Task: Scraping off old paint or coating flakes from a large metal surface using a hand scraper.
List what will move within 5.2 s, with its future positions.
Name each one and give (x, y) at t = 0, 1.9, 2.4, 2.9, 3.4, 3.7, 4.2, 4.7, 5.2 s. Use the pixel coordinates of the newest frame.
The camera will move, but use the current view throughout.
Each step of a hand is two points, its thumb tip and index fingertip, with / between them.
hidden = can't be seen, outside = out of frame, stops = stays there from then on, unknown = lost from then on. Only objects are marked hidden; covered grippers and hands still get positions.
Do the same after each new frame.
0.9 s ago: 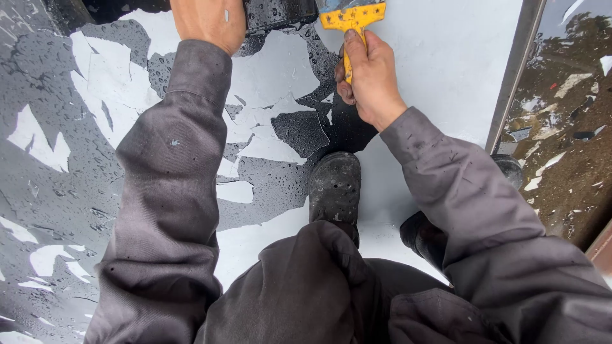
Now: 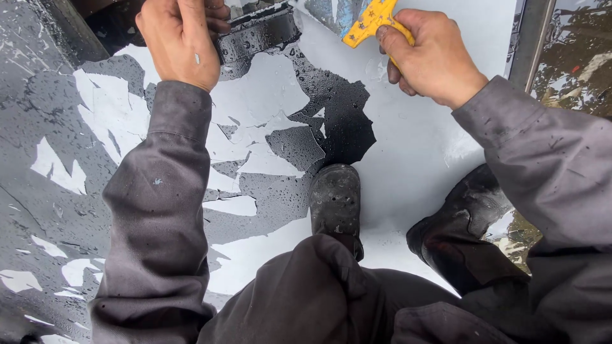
yellow-handled scraper: (369, 21) (308, 164) (515, 140) (494, 139) (291, 239) (425, 126) (506, 156) (483, 70) hidden
pointed gray and white paint flake: hidden hidden (439, 126) (428, 135) (251, 218) (289, 210) (356, 132) (356, 132) hidden
broad dark gray paint flake: (295, 146) (295, 146) (295, 146) (295, 146) (314, 144) (326, 142) (416, 104) (416, 104) hidden
right hand: (382, 34)/(380, 43) (328, 174)/(343, 169) (522, 159)/(531, 166) (516, 160)/(520, 159) (308, 243)/(323, 235) (421, 180)/(418, 177) (522, 173)/(517, 188) (473, 57)/(467, 74) (406, 36)/(406, 53)

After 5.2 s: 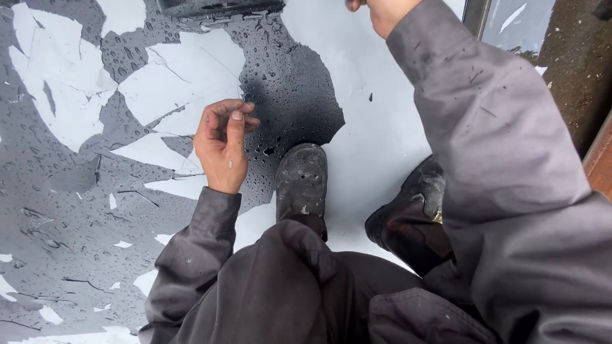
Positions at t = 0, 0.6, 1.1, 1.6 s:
yellow-handled scraper: hidden hidden (422, 61) outside
left hand: (236, 113)/(239, 107) (269, 116)/(272, 108) (258, 108)/(261, 99) (230, 101)/(235, 93)
right hand: outside (393, 9)/outside (442, 78)/(438, 58) outside

